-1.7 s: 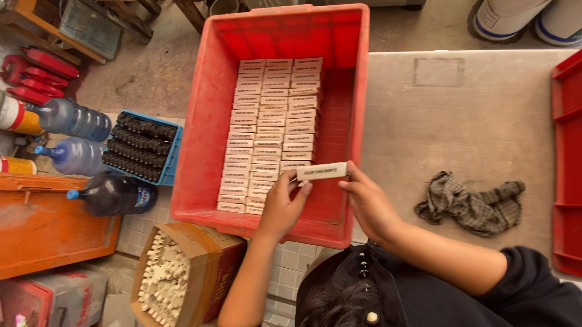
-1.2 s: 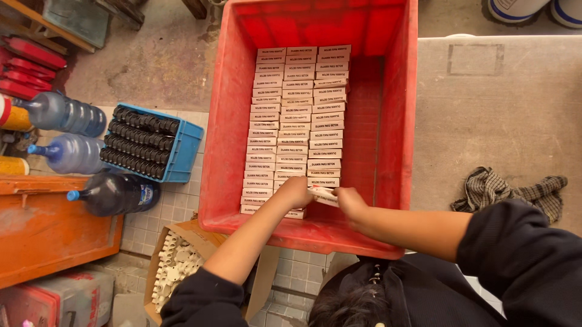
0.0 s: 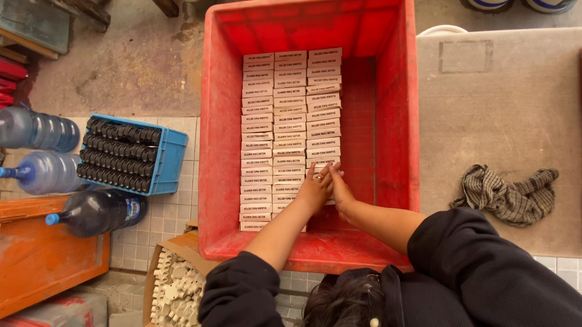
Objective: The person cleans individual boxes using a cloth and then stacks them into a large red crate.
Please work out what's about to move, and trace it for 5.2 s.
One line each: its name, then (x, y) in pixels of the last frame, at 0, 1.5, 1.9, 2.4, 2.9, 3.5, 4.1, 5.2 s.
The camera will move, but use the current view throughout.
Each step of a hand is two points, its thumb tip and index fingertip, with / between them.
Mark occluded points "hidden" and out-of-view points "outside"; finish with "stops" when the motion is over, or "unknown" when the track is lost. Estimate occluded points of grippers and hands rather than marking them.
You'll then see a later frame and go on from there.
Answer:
small white printed box: hidden hidden hidden hidden outside (559, 193) (452, 205) (455, 199)
dark checkered cloth: (506, 195) (506, 195) (506, 195) (506, 195) (506, 195) (506, 195) (522, 205) outside
left hand: (327, 203)/(338, 176) (431, 138)/(431, 150) outside outside outside outside/(546, 203) (439, 228)/(446, 182) (451, 223)/(445, 178)
right hand: (327, 164)/(335, 173) (485, 147)/(473, 141) outside outside outside (576, 206)/outside (470, 196)/(475, 172) outside

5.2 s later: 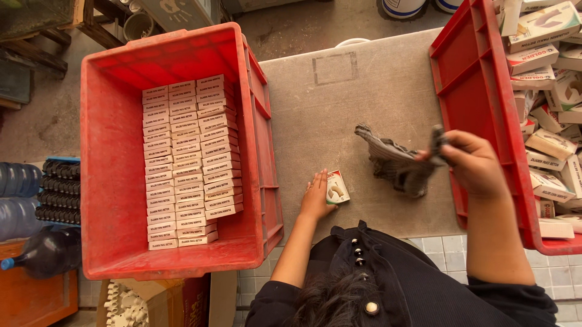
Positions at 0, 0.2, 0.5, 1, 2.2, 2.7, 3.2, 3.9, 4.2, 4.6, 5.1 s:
dark checkered cloth: (403, 163) (395, 168) (387, 181) (390, 171) (390, 179) stops
left hand: (337, 209)/(325, 169) (338, 209)/(324, 167) (335, 209)/(323, 168) (335, 209)/(324, 169) (337, 209)/(322, 167) (339, 209)/(322, 168) (338, 208)/(323, 168) (337, 209)/(316, 167) (336, 209)/(311, 166) stops
right hand: (441, 149)/(433, 146) (408, 153)/(408, 143) (372, 159)/(373, 155) (393, 153)/(393, 146) (339, 216)/(343, 191) (344, 217)/(345, 188) (333, 207)/(333, 179) (337, 206)/(327, 185) (339, 207)/(327, 188) (336, 214)/(322, 192) (345, 222)/(328, 204)

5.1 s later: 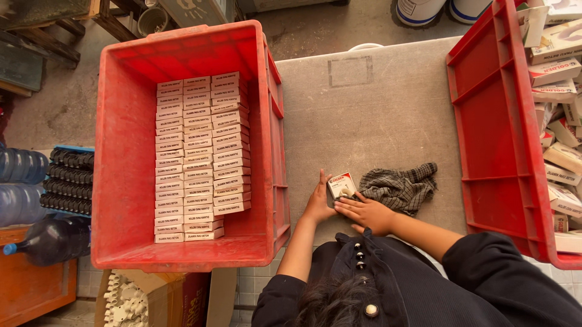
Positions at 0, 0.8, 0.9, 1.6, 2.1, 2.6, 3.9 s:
small white printed box: (342, 187) (343, 189) (343, 189) (342, 188) (343, 189) (346, 187) (353, 197)
left hand: (340, 211)/(320, 169) (343, 212)/(324, 169) (342, 213)/(324, 170) (344, 212)/(328, 172) (349, 212)/(336, 164) (351, 208)/(339, 163) (358, 210)/(344, 161)
right hand: (351, 226)/(335, 207) (336, 223)/(339, 195) (337, 216)/(340, 189) (339, 205)/(335, 183) (381, 191)/(370, 186) (349, 200)/(339, 183) (358, 201)/(346, 181)

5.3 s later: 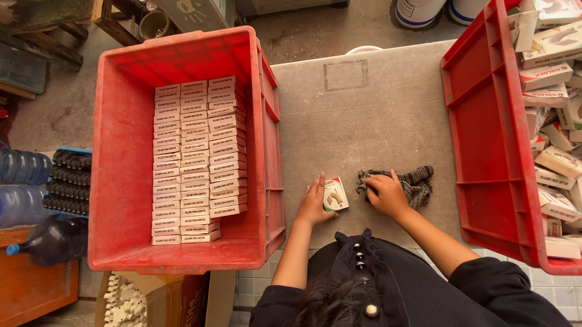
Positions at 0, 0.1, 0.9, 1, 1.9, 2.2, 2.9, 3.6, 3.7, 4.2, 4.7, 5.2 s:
right hand: (366, 189)/(363, 181) (359, 187)/(353, 180) (350, 197)/(342, 189) (341, 189)/(338, 185) (344, 216)/(341, 195) (346, 228)/(335, 208) (347, 207)/(336, 189) (337, 224)/(327, 200) (351, 231)/(335, 213) (353, 229)/(338, 212) (351, 232)/(339, 213) (333, 210)/(331, 186)

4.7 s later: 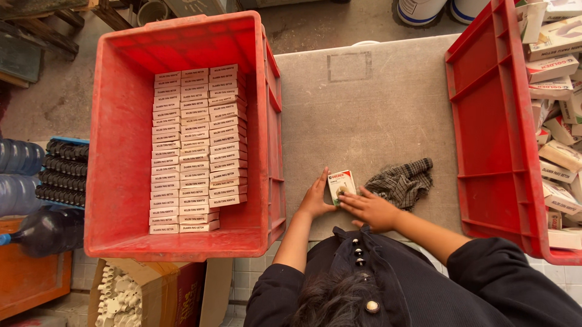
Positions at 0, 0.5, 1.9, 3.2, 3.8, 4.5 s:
small white printed box: (342, 186) (339, 187) (341, 184) (346, 184) (366, 180) (366, 187)
dark checkered cloth: (399, 183) (401, 185) (403, 182) (401, 184) (404, 181) (409, 176)
left hand: (338, 210)/(326, 167) (340, 208)/(326, 168) (342, 208)/(326, 165) (345, 208)/(334, 164) (362, 207)/(360, 159) (366, 206)/(356, 155)
right hand: (350, 223)/(338, 204) (333, 201)/(331, 177) (351, 203)/(349, 182) (357, 207)/(340, 202) (377, 204)/(356, 199) (378, 181)/(359, 168)

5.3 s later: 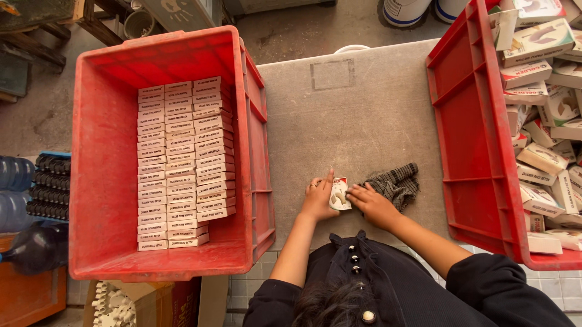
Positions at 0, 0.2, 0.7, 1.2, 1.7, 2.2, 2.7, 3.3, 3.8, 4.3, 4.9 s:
small white printed box: (339, 193) (337, 193) (337, 192) (335, 190) (336, 188) (332, 187) (343, 183) (172, 220) (206, 219) (219, 214) hidden
left hand: (337, 214)/(332, 169) (334, 213)/(331, 173) (334, 214)/(324, 173) (330, 213)/(320, 172) (330, 213)/(321, 172) (338, 211)/(316, 175) (345, 225)/(320, 179) (162, 239)/(150, 213) (204, 237)/(197, 216) (206, 217)/(210, 214) (203, 207)/(217, 191)
right hand: (361, 202)/(346, 195) (355, 215)/(335, 210) (350, 216)/(335, 203) (337, 214)/(320, 205) (343, 215)/(326, 209) (374, 209)/(364, 192) (365, 189)/(360, 173) (189, 224)/(202, 202) (197, 213)/(219, 214) (223, 208)/(232, 212) (208, 188)/(221, 202)

